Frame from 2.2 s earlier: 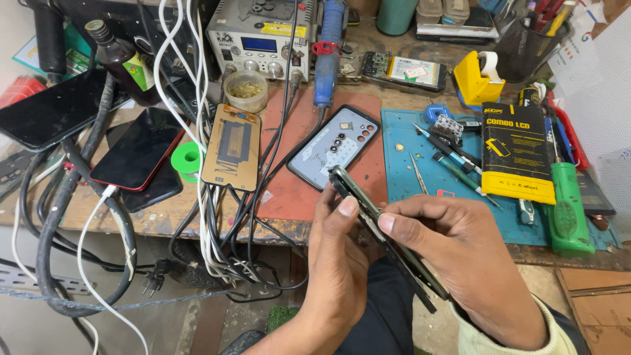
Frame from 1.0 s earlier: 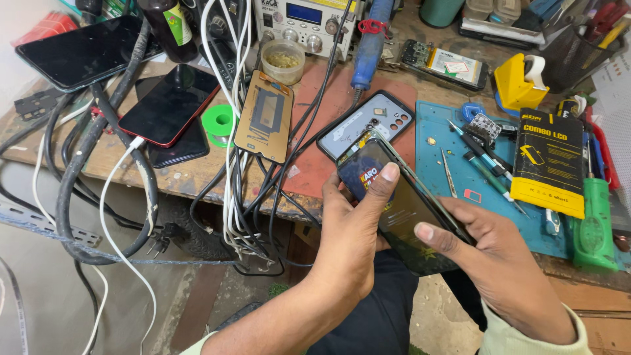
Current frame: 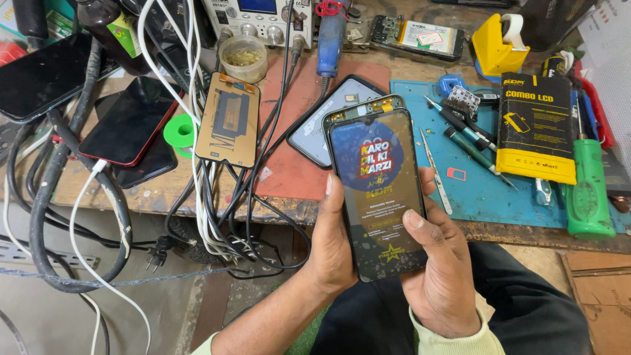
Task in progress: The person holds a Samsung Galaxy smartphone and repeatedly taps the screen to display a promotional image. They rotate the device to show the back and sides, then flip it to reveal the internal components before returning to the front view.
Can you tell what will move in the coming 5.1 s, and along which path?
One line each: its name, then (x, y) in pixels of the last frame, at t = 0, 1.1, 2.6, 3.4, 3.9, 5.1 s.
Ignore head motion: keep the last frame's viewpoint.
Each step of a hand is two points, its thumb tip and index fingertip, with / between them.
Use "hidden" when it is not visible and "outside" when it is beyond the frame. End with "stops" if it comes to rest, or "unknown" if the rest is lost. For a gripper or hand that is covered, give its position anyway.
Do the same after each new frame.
smartphone with printed screen film and loose back frame: (380, 187) (379, 197) (384, 203) (384, 205) (381, 203) (370, 200)
left hand: (324, 171)/(406, 162) (327, 179)/(412, 180) (327, 178)/(421, 190) (324, 186)/(424, 197) (323, 186)/(420, 188) (316, 176)/(419, 183)
right hand: (414, 219)/(402, 185) (433, 222)/(404, 194) (431, 312)/(453, 224) (408, 338)/(422, 238) (414, 337)/(422, 264) (397, 269)/(425, 233)

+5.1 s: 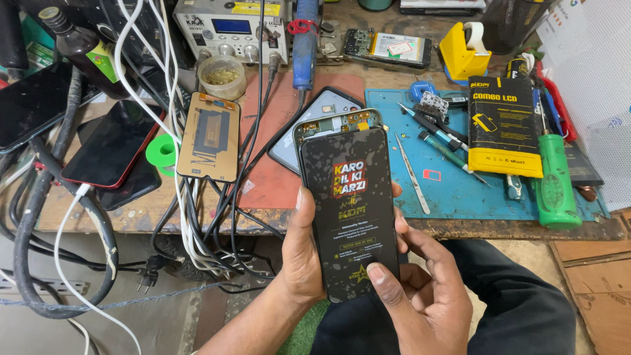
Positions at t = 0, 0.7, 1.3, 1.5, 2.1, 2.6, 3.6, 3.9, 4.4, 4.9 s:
smartphone with printed screen film and loose back frame: (348, 205) (333, 197) (339, 198) (344, 201) (349, 205) (343, 200) (332, 195) (335, 193) (333, 201) (322, 206)
left hand: (293, 186)/(393, 186) (273, 169)/(371, 163) (284, 176)/(380, 173) (290, 176)/(380, 174) (293, 179)/(378, 172) (289, 182)/(372, 166) (267, 184)/(345, 162) (269, 185)/(351, 167) (293, 170)/(359, 161) (271, 168)/(336, 168)
right hand: (379, 270)/(405, 234) (406, 290)/(426, 249) (348, 338)/(370, 286) (345, 326)/(363, 258) (372, 301)/(406, 224) (377, 269)/(374, 236) (344, 278)/(420, 201) (342, 266)/(431, 192) (386, 238)/(428, 178) (373, 268)/(387, 233)

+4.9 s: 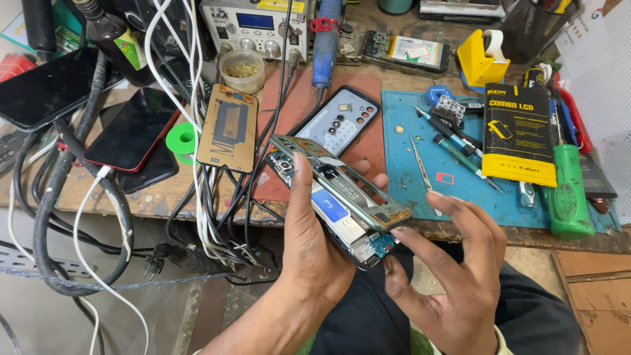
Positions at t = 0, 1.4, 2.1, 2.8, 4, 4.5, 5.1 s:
smartphone with printed screen film and loose back frame: (337, 201) (330, 197) (342, 196) (357, 193) (343, 232) (351, 229) (362, 223)
left hand: (290, 161)/(353, 165) (287, 162)/(347, 158) (273, 183)/(368, 172) (316, 160)/(342, 158) (253, 178)/(385, 184) (264, 173)/(385, 173) (292, 163)/(392, 172)
right hand: (384, 266)/(401, 232) (371, 275)/(403, 241) (346, 246)/(390, 173) (388, 245)/(395, 206) (394, 304)/(394, 271) (398, 298)/(391, 264) (385, 325)/(414, 272)

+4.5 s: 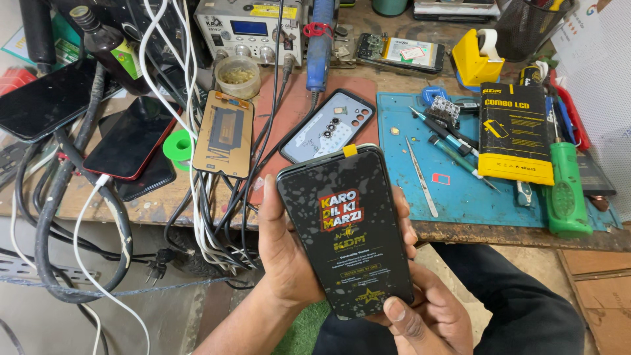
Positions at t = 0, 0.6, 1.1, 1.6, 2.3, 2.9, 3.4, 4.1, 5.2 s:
smartphone with printed screen film and loose back frame: (346, 232) (356, 225) (377, 245) (380, 248) (374, 245) (369, 241) (367, 239) (370, 241) (289, 193)
left hand: (257, 178)/(377, 176) (285, 167)/(385, 174) (321, 176)/(402, 191) (325, 178)/(408, 196) (316, 176)/(403, 197) (307, 173)/(400, 195) (306, 172)/(396, 188) (310, 171)/(396, 190) (223, 149)/(301, 144)
right hand: (396, 300)/(389, 266) (382, 327)/(410, 274) (399, 337)/(420, 259) (400, 346)/(435, 264) outside outside (393, 353)/(407, 315) (414, 326)/(424, 262) (475, 342)/(479, 266)

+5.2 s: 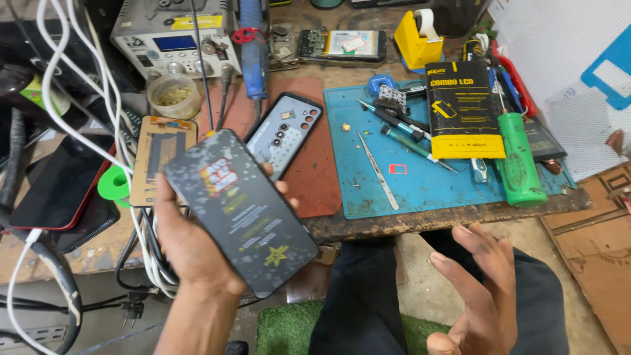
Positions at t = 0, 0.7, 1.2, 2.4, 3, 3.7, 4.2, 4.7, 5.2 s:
smartphone with printed screen film and loose back frame: (240, 211) (272, 222) (282, 224) (284, 222) stops
left hand: (157, 179)/(243, 158) (200, 182)/(280, 175) (213, 181)/(296, 179) (217, 180)/(297, 172) (218, 179)/(295, 170) (219, 180)/(296, 170) (219, 180)/(299, 172) (217, 179)/(295, 171) (220, 177)/(289, 166)
right hand: (438, 339)/(440, 254) (384, 347)/(387, 275) (307, 307)/(333, 215) (298, 315)/(310, 242) (308, 310)/(312, 247) (304, 307)/(313, 241) (306, 321)/(309, 268) (297, 323)/(306, 249) (267, 283)/(278, 203)

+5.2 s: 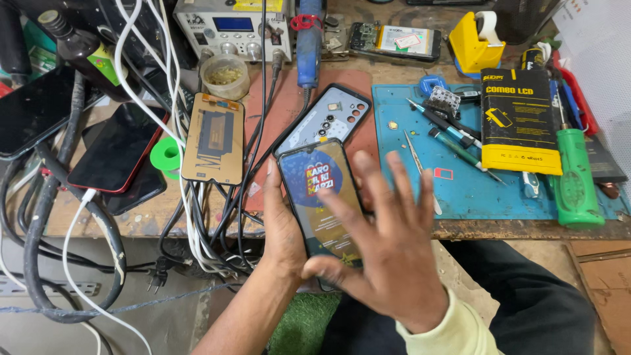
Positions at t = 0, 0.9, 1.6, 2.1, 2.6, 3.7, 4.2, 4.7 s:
left hand: (266, 162)/(333, 158) (267, 164)/(344, 164) (268, 164)/(349, 171) (266, 165)/(347, 170) (265, 163)/(346, 171) (267, 165)/(345, 167) (267, 164)/(346, 165) (263, 167)/(342, 170)
right hand: (308, 272)/(325, 194) (337, 299)/(372, 217) (333, 323)/(357, 241) (366, 285)/(406, 209) outside/(543, 244) (401, 285)/(433, 203) unknown

